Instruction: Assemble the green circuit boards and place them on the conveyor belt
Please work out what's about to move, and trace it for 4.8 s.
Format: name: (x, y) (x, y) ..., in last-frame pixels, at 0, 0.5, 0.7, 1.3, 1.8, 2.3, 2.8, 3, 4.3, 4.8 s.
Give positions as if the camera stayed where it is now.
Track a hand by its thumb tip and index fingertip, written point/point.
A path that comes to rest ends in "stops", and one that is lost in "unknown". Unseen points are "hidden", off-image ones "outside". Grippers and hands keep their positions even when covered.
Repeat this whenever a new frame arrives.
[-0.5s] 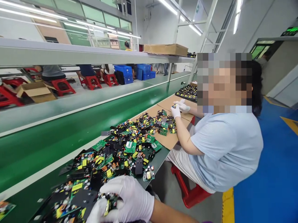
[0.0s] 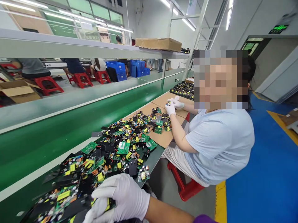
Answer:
green circuit board with black flap: (106, 204) (102, 215) outside hidden hidden hidden hidden hidden hidden hidden
right hand: outside/(91, 201) outside/(88, 211) outside/(89, 217) outside outside outside outside outside outside outside

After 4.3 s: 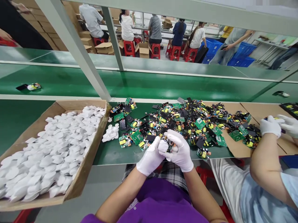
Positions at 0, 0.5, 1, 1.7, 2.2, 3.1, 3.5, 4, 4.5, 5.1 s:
green circuit board with black flap: (167, 145) (177, 146) (106, 142) (123, 92) (88, 89) stops
green circuit board with black flap: hidden hidden hidden hidden (135, 146) (132, 135) (108, 157) (104, 146) (125, 145) (151, 147)
small white pad: (163, 146) hidden hidden hidden (92, 97) stops
right hand: (161, 150)/(168, 136) (157, 145)/(157, 132) (144, 144)/(137, 134) (146, 96)/(148, 94) (153, 111)/(152, 107) (145, 122)/(141, 121) (124, 132)/(117, 131) (117, 130)/(116, 131) (128, 153)/(125, 150) (148, 152)/(153, 139)

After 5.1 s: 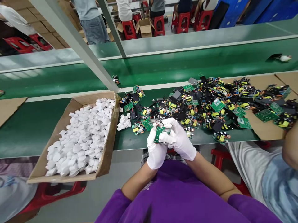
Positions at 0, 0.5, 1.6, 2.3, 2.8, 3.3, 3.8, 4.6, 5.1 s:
green circuit board with black flap: (161, 133) (162, 128) (162, 131) (167, 134) (165, 132) (180, 128) (183, 135) (179, 134) (172, 131)
small white pad: hidden (161, 127) (160, 127) (166, 132) (173, 128) (178, 125) hidden hidden (173, 131)
left hand: (153, 128)/(159, 128) (156, 126)/(161, 118) (149, 120)/(157, 116) (160, 126)/(168, 132) (162, 122)/(167, 121) (169, 122)/(171, 120) (179, 128)/(182, 121) (174, 125)/(179, 125) (163, 122)/(175, 125)
right hand: (158, 138)/(162, 125) (164, 139)/(165, 120) (161, 139)/(159, 129) (160, 139)/(162, 127) (161, 137)/(163, 136) (175, 134)/(178, 123) (179, 137)/(180, 133) (176, 137)/(176, 138) (172, 140)/(170, 121)

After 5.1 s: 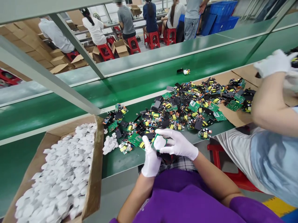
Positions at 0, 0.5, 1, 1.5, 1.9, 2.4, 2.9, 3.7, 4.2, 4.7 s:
green circuit board with black flap: (159, 142) (160, 143) (159, 143) (160, 142) (159, 143) (130, 161) (105, 168) (102, 161) stops
small white pad: (159, 142) (160, 143) (159, 144) (160, 143) (159, 144) (129, 159) (102, 167) (102, 160) stops
left hand: (148, 136)/(161, 135) (153, 138)/(163, 149) (150, 137)/(162, 153) (150, 138)/(164, 151) (152, 142)/(166, 149) (122, 152)/(138, 154) (88, 167)/(110, 160) (97, 154)/(111, 154) (101, 154)/(109, 157) (100, 154)/(108, 158)
right hand: (160, 152)/(155, 133) (156, 151)/(150, 134) (156, 151)/(150, 137) (155, 145)/(149, 136) (155, 142)/(151, 141) (155, 135)/(149, 129) (115, 147)/(106, 145) (116, 144)/(115, 142) (118, 141)/(108, 143) (118, 135)/(111, 136)

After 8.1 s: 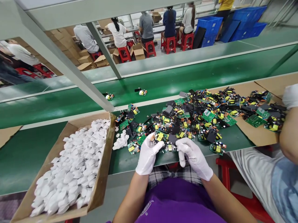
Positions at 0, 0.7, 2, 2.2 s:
green circuit board with black flap: (159, 138) (165, 146) (165, 144) (163, 144)
left hand: (164, 141)/(158, 132) (173, 147)/(163, 145) (170, 150)/(163, 137) (168, 148)/(165, 138)
right hand: (179, 145)/(175, 145) (171, 150)/(170, 141) (169, 149)/(171, 146) (171, 149)/(169, 144)

